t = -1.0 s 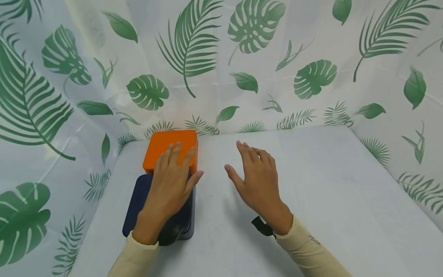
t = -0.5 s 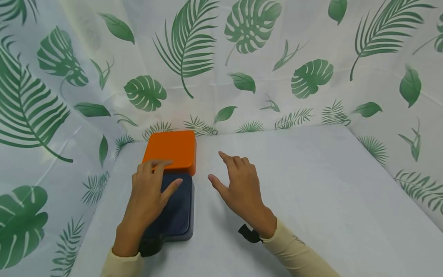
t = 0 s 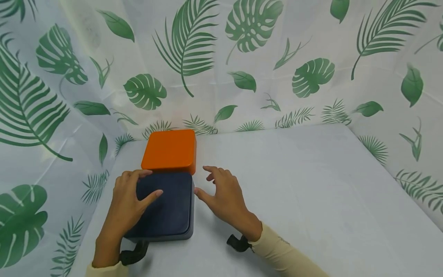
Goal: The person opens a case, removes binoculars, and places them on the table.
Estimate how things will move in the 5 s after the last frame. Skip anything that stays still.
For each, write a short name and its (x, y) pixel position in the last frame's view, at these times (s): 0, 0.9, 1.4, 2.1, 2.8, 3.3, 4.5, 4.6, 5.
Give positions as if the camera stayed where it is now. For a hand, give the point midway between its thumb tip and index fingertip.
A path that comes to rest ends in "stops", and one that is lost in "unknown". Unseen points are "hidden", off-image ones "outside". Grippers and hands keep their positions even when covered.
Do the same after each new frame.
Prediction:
navy blue square lid: (161, 202) (160, 203) (160, 203) (159, 203) (159, 204) (158, 202) (186, 195) (191, 194) (210, 192)
left hand: (164, 181) (144, 196) (144, 197) (143, 200) (142, 200) (141, 200) (169, 190) (174, 189) (193, 188)
right hand: (206, 178) (195, 192) (195, 195) (196, 197) (196, 198) (195, 196) (227, 191) (232, 191) (250, 190)

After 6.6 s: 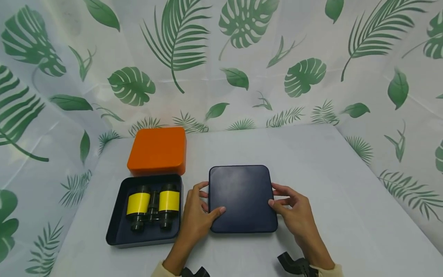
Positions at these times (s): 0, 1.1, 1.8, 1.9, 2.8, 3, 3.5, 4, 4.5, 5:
left hand: (224, 193) (222, 198) (221, 199) (221, 199) (204, 189) (181, 187) (146, 194) (143, 201) (146, 203) (148, 204)
right hand: (277, 192) (273, 195) (271, 197) (271, 197) (233, 190) (217, 194) (174, 201) (165, 203) (170, 200) (170, 199)

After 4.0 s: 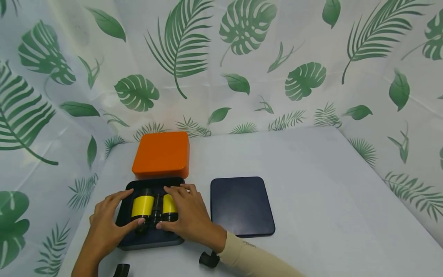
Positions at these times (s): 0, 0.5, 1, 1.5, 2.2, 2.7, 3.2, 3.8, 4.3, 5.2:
yellow and black binoculars: (157, 208) (157, 208) (156, 208) (155, 207) (154, 209) (154, 209) (152, 207) (154, 215) (150, 218) (152, 212)
right hand: (168, 205) (173, 202) (173, 202) (172, 199) (172, 202) (177, 201) (176, 200) (176, 199) (174, 213) (178, 204)

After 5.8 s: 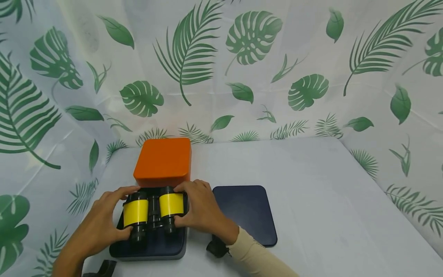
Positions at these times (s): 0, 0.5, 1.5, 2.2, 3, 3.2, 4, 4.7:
yellow and black binoculars: (154, 210) (161, 208) (193, 206) (224, 206) (256, 208) (262, 208) (291, 212) (303, 216)
left hand: (146, 209) (153, 204) (190, 202) (220, 199) (250, 198) (256, 197) (285, 202) (299, 205)
right hand: (182, 203) (189, 198) (222, 198) (252, 200) (284, 202) (291, 203) (319, 208) (332, 211)

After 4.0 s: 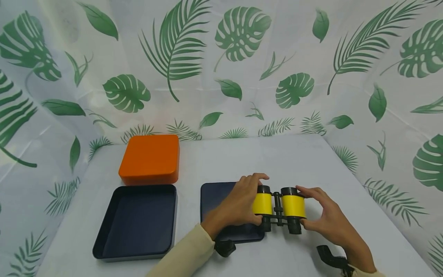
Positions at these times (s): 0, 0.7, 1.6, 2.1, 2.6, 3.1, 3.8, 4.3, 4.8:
yellow and black binoculars: (278, 207) (290, 210) stops
left hand: (273, 198) (286, 200) (280, 195) (252, 184) (211, 168) (186, 161) (158, 151) (144, 149) (138, 154)
right hand: (304, 202) (316, 205) (307, 196) (276, 182) (241, 168) (214, 159) (186, 151) (180, 149) (183, 154)

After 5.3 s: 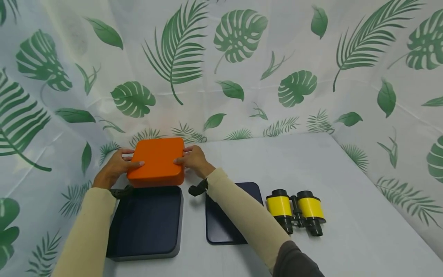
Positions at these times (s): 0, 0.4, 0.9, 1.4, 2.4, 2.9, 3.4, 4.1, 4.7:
orange square lid: (156, 158) (157, 157) (157, 157) (156, 157) (155, 155) (166, 149) (186, 148) (208, 148) (219, 151)
left hand: (146, 156) (146, 156) (146, 157) (145, 158) (142, 157) (152, 149) (173, 148) (195, 148) (207, 151)
right hand: (187, 156) (187, 155) (188, 155) (187, 154) (187, 153) (200, 147) (218, 147) (240, 148) (249, 151)

